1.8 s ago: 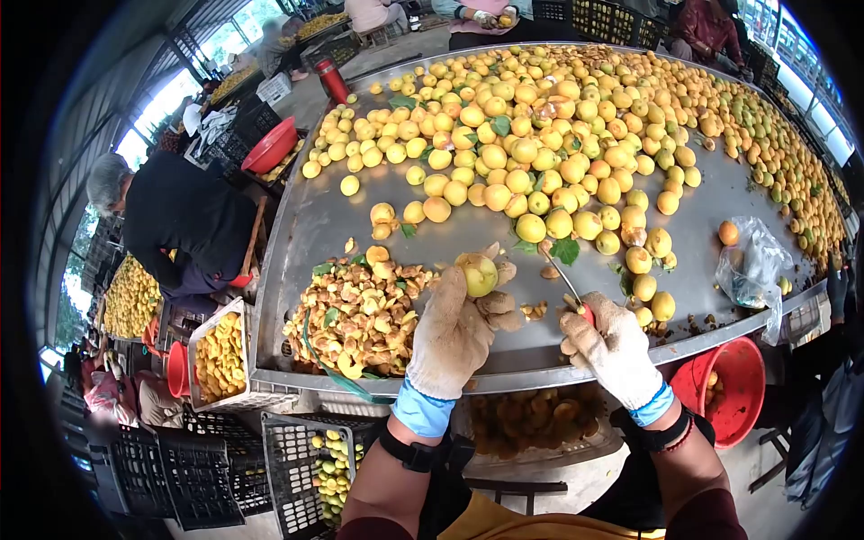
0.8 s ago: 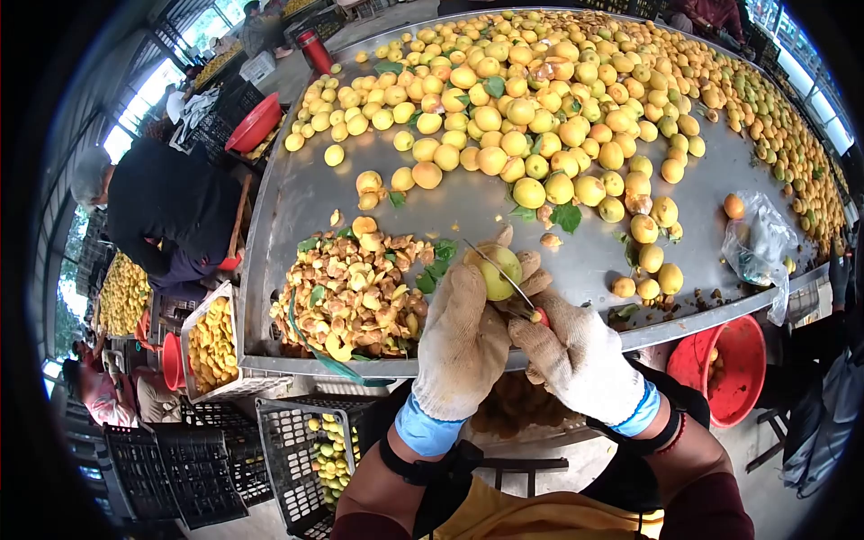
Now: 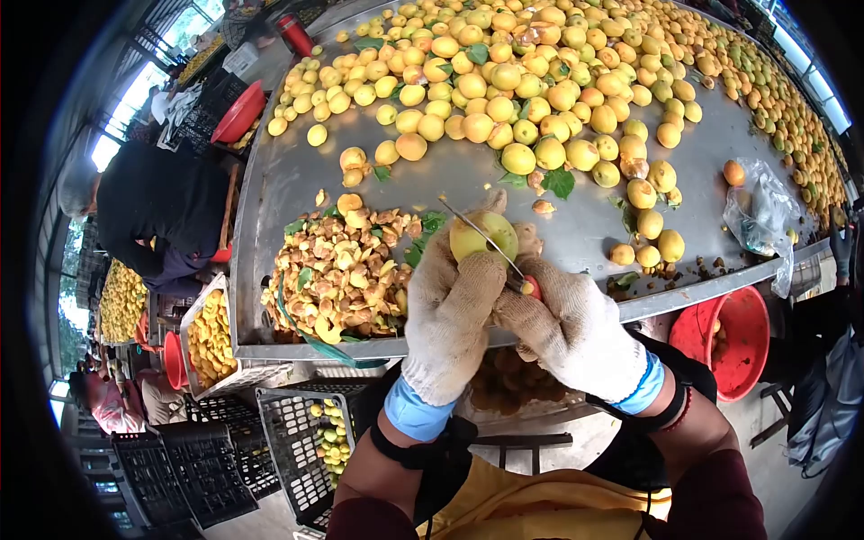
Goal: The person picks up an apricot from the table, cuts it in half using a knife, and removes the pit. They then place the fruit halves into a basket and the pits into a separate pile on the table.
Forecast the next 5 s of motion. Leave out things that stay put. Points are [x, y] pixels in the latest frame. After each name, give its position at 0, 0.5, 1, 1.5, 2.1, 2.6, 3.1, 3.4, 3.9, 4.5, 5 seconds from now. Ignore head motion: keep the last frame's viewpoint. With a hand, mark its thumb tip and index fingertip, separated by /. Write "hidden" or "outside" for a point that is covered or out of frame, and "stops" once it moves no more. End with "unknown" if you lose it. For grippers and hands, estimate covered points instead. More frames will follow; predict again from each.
curved knife with red handle: [520, 277] [513, 282] [515, 279] [514, 266] [523, 282] [510, 270] [508, 271] [502, 276] [519, 274] [514, 274] [592, 205]
yellow-green apricot: [483, 240] [479, 245] [472, 235] [474, 225] [488, 245] [486, 240] [486, 244] [482, 252] [495, 245] [495, 254] [477, 266]
left hand: [482, 245]/[485, 200] [443, 239]/[502, 220] [426, 224]/[488, 206] [465, 221]/[490, 194] [495, 234]/[502, 202] [452, 230]/[504, 209] [499, 254]/[504, 225] [481, 254]/[488, 231] [520, 248]/[512, 229] [490, 253]/[500, 222] [466, 246]/[491, 230]
right hand: [498, 301]/[518, 301] [501, 307]/[514, 292] [500, 307]/[519, 301] [501, 292]/[515, 292] [506, 311]/[513, 328] [493, 301]/[514, 304] [500, 295]/[515, 269] [499, 294]/[508, 259] [510, 297]/[521, 284] [503, 296]/[518, 299] [562, 230]/[551, 230]

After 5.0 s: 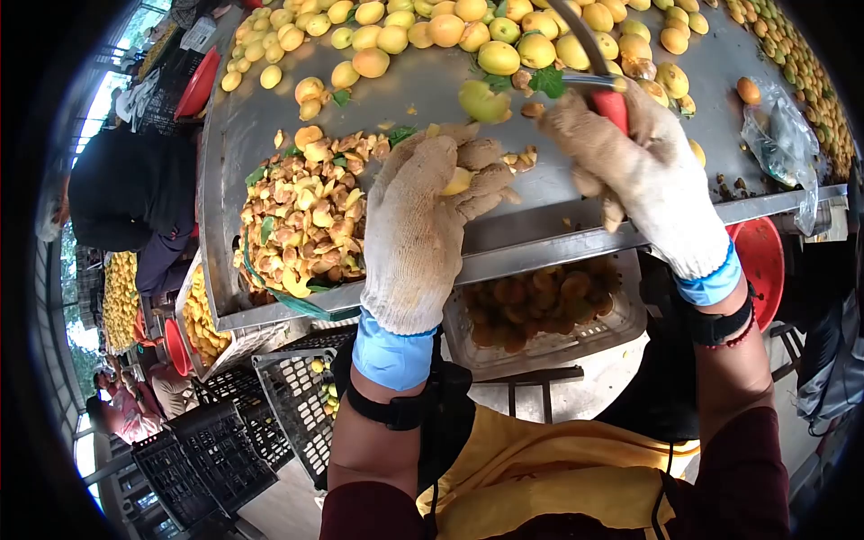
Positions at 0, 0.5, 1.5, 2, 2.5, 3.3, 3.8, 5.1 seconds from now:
curved knife with red handle: [603, 81] [641, 80] [776, 97] [830, 119] [790, 105] [692, 55] [691, 38] [676, 33]
yellow-green apricot: [451, 175] [482, 197] [593, 82] [664, 219] [623, 235] [571, 211] [572, 206] [498, 141]
left hand: [431, 149]/[467, 130] [435, 135]/[525, 134] [612, 93]/[587, 70] [632, 179]/[668, 176] [598, 176]/[615, 164] [589, 184]/[586, 154] [540, 137]/[595, 144] [465, 101]/[527, 117]
right hand: [564, 112]/[548, 120] [628, 65]/[579, 88] [777, 71]/[741, 60] unknown

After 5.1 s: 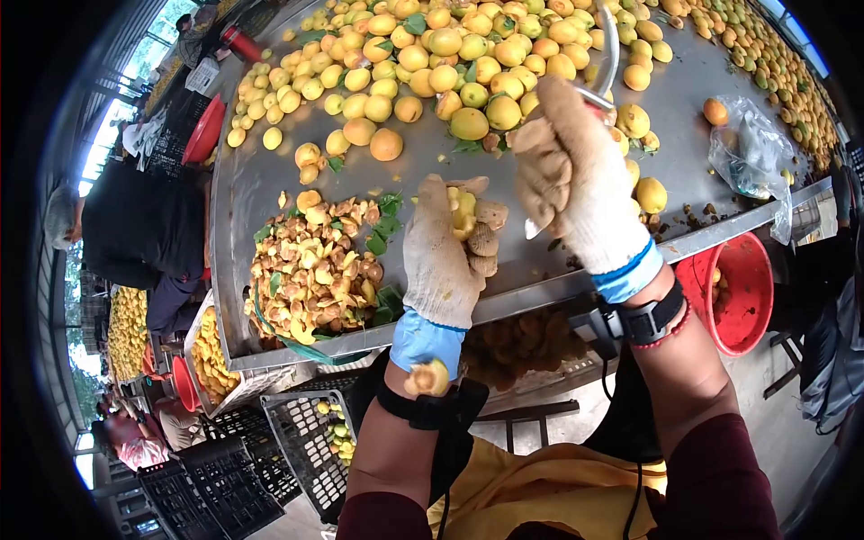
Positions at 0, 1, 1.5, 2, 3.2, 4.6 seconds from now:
curved knife with red handle: [598, 97] [650, 134] [607, 142] [591, 236] [542, 267] [519, 240]
orange apricot: [386, 144] [386, 144] [430, 134] [496, 243] [497, 269] [446, 237]
left hand: [431, 180]/[484, 188] [365, 200]/[384, 198] [436, 137]/[429, 115] [519, 290]/[473, 173] [509, 302]/[486, 200] [394, 229]/[437, 182]
right hand: [553, 93]/[516, 123] [614, 134]/[595, 166] [610, 153]/[577, 177] [584, 269]/[562, 282] [516, 295]/[549, 282] [537, 259]/[514, 304]

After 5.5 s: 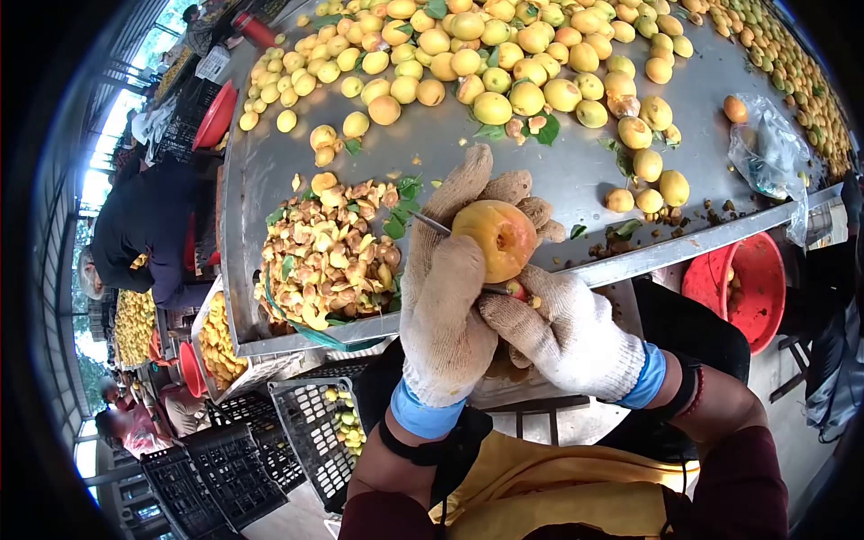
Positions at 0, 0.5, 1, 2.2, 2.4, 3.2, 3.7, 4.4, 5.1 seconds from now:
curved knife with red handle: [510, 288] [524, 266] [533, 250] [520, 222] [507, 253] [507, 264] [530, 307] [577, 338] [773, 207]
orange apricot: [493, 240] [503, 225] [491, 219] [482, 199] [469, 228] [477, 239] [501, 278] [519, 272] [584, 295]
left hand: [468, 238]/[474, 161] [451, 219]/[486, 166] [452, 211]/[483, 176] [480, 222]/[487, 188] [388, 204]/[469, 181] [381, 213]/[472, 171] [415, 211]/[516, 180] [459, 209]/[540, 194] [525, 246]/[575, 203]
right hand: [487, 312]/[489, 298] [508, 292]/[520, 272] [524, 276]/[537, 246] [514, 247]/[524, 285] [505, 272]/[521, 309] [490, 298]/[513, 280] [533, 332]/[526, 341] [579, 351]/[589, 316] [725, 221]/[668, 173]

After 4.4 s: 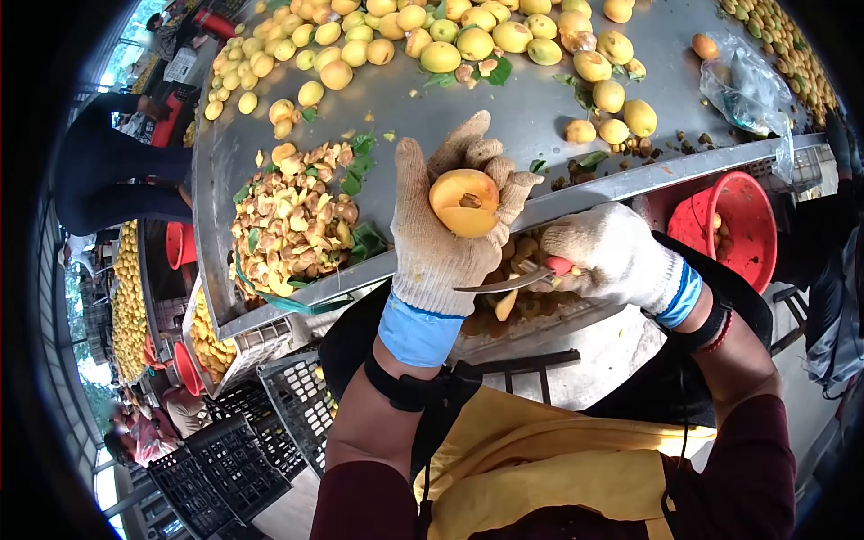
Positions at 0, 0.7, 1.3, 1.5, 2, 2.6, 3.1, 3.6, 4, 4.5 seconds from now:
curved knife with red handle: [540, 273] [724, 63] [603, 36] [631, 9] [641, 3] [404, 52] [443, 68] [687, 43] [710, 39] [638, 111]
orange apricot: [464, 202] [526, 209] [522, 230] [506, 199] [506, 178] [385, 119] [359, 139] hidden hidden hidden
yellow apricot: [512, 36] [512, 36] [512, 36] [512, 36] [512, 36] [512, 36] [512, 36] [512, 36] [518, 49] [537, 92]
left hand: [393, 144]/[479, 120] [450, 160]/[503, 111] [451, 167]/[481, 134] [437, 157]/[482, 126] [450, 149]/[467, 106] [333, 96]/[352, 73] [316, 116]/[348, 96] [505, 143]/[492, 103] [524, 48]/[509, 22] [535, 68]/[537, 43]
right hand: [544, 287]/[551, 248] [660, 75]/[581, 42] [575, 38]/[507, 60] outside/[494, 18] outside/[539, 52] [374, 92]/[410, 100] [438, 93]/[449, 98] [677, 45]/[654, 51] [709, 44]/[676, 43] [645, 142]/[616, 153]

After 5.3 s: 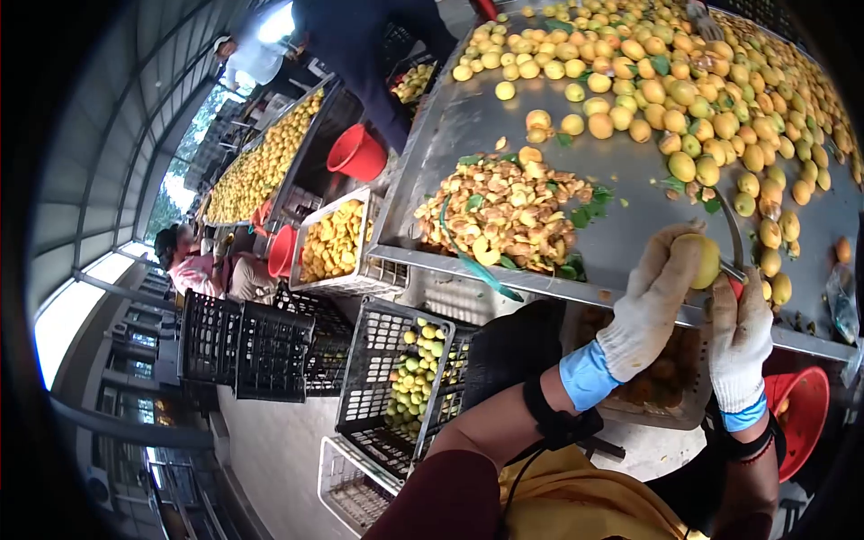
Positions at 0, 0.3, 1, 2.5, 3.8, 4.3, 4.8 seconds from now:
curved knife with red handle: [736, 270] [714, 262] [681, 261] [679, 283] [685, 309] [690, 306] [690, 281]
yellow apricot: [695, 261] [667, 255] [653, 253] [648, 235] [656, 257] [667, 256] [667, 239]
left hand: [681, 244]/[694, 231] [661, 245]/[669, 223] [645, 257]/[656, 240] [632, 217]/[649, 195] [651, 287]/[670, 208] [659, 258]/[686, 219] [663, 230]/[669, 198]
right hand: [722, 287]/[734, 268] [698, 285]/[716, 252] [686, 263]/[681, 304] [680, 294]/[656, 313] [672, 331]/[683, 330] [677, 327]/[671, 327] [689, 295]/[665, 319]

